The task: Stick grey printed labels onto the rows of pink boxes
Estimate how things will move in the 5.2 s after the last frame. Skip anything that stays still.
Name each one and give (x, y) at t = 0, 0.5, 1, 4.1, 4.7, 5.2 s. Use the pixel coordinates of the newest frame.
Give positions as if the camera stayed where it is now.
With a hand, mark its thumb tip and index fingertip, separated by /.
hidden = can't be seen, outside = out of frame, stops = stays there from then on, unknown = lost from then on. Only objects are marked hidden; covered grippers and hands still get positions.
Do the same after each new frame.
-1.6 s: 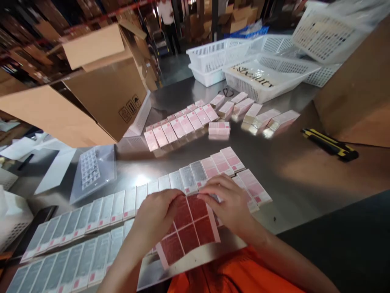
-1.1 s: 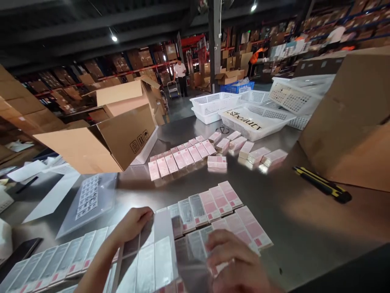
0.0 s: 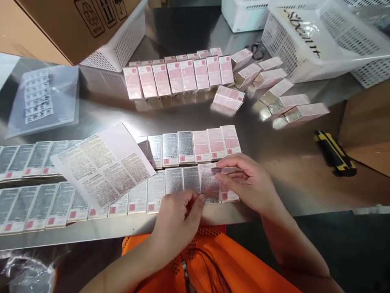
white backing sheet of labels: (104, 168) (104, 168) (104, 168) (104, 168) (126, 158) (134, 173)
left hand: (203, 193)/(200, 212) (200, 188)/(199, 202) (201, 185)/(200, 201) (191, 212)/(204, 204) (74, 155)/(84, 149) (85, 170)/(93, 172)
right hand: (217, 174)/(217, 168) (209, 163)/(213, 166) (211, 162)/(213, 166) (262, 213)/(273, 212) (149, 182)/(136, 170) (106, 164)/(108, 168)

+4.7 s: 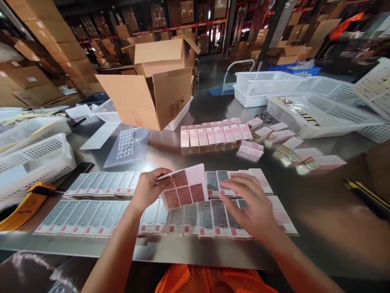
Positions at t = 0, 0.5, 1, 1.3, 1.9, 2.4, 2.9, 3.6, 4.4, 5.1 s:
white backing sheet of labels: (185, 187) (197, 196) (214, 207) (201, 202) (178, 178) (164, 145) stops
grey printed label: hidden hidden hidden (224, 214) (254, 170) (246, 176) (239, 178) stops
left hand: (172, 178)/(172, 177) (198, 183)/(201, 185) (220, 183)/(216, 186) (206, 169)/(201, 177) (235, 178)/(227, 176) (242, 183)/(239, 195) (235, 185)/(236, 196) (235, 185)/(235, 194) (235, 186)/(235, 196) (234, 189)/(233, 197)
right hand: (224, 194)/(222, 185) (210, 180)/(211, 182) (243, 179)/(236, 182) (235, 229)/(233, 235) (255, 175)/(258, 164) (244, 166)/(246, 168) (237, 170)/(239, 173) (237, 171)/(239, 174) (237, 171)/(240, 175) (235, 177)/(237, 165)

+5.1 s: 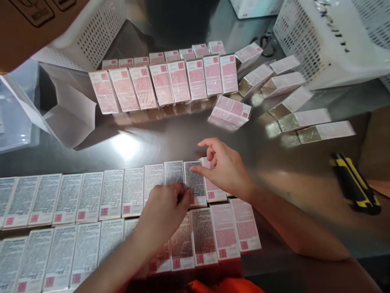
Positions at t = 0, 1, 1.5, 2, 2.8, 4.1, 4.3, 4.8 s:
white backing sheet of labels: (58, 110) (63, 114) (89, 194) outside (142, 258) outside outside outside
grey printed label: hidden hidden hidden hidden hidden outside (267, 284) (239, 251)
left hand: (188, 189)/(182, 206) outside unknown
right hand: (193, 168)/(199, 147) (160, 258)/(187, 203) unknown

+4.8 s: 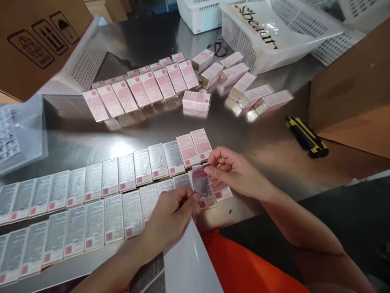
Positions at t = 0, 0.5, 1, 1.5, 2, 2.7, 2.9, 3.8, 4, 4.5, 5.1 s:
white backing sheet of labels: (180, 265) (194, 251) (193, 242) (193, 243) (194, 241) (196, 241) (195, 240) (202, 257) (175, 259) (127, 220) (85, 241)
left hand: (199, 192)/(193, 210) (198, 192)/(198, 211) (198, 192)/(197, 211) (197, 191)/(196, 210) (197, 191)/(193, 208) (198, 192)/(194, 209) (199, 191)/(195, 209) (203, 198)/(194, 217) (165, 177)/(160, 197) (84, 165)/(98, 169) (21, 270)/outside
right hand: (205, 171)/(210, 167) (201, 168)/(204, 170) (200, 168)/(204, 170) (200, 167)/(203, 170) (200, 167)/(204, 170) (200, 175)/(201, 154) (203, 180)/(199, 157) (203, 187)/(198, 158) (205, 186)/(199, 159) (156, 232)/(161, 183) (131, 242)/(119, 220)

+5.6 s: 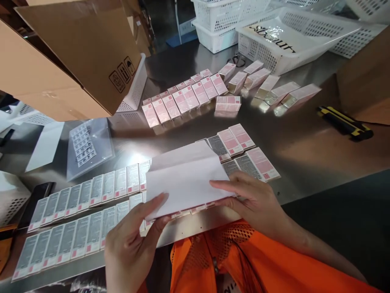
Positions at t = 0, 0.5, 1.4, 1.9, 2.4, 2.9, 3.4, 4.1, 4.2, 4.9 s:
white backing sheet of labels: (186, 181) (205, 231) (230, 213) (239, 212) (242, 209) (241, 210) (239, 209) (242, 215) stops
left hand: (163, 210)/(159, 196) (172, 208)/(169, 203) (216, 179)/(219, 183) (223, 177)/(223, 181) (221, 180)/(229, 182) (219, 183)/(228, 185) (223, 183)/(228, 187) (226, 184)/(229, 190) (229, 184)/(229, 191) (229, 184)/(229, 188)
right hand: (220, 194)/(210, 183) (227, 201)/(223, 193) (239, 177)/(236, 175) (244, 176)/(244, 172) (248, 175)/(246, 172) (248, 178)/(243, 174) (248, 178)/(241, 175) (246, 180)/(244, 172) (246, 180)/(243, 173) (248, 181)/(240, 180)

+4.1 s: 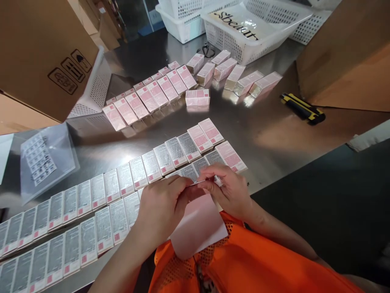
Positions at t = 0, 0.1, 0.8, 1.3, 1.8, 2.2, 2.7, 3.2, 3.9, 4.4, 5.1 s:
white backing sheet of labels: (198, 218) (197, 218) (198, 218) (196, 221) (178, 210) (177, 206) (194, 177) (195, 166) (197, 164) stops
grey printed label: hidden hidden hidden hidden (190, 205) (219, 143) (205, 123) (202, 129) (200, 134) stops
left hand: (186, 186)/(191, 191) (188, 185)/(191, 192) (190, 185)/(192, 189) (192, 190)/(192, 193) (175, 163)/(176, 167) (177, 147)/(181, 156) (202, 135)/(202, 148) (202, 137)/(201, 150) (199, 142)/(198, 153) stops
right hand: (202, 180)/(198, 172) (203, 180)/(198, 174) (206, 180)/(195, 181) (202, 184)/(194, 185) (205, 210)/(203, 216) (220, 148)/(226, 131) (205, 122)/(207, 112) (197, 118)/(201, 120) (196, 124)/(200, 126) stops

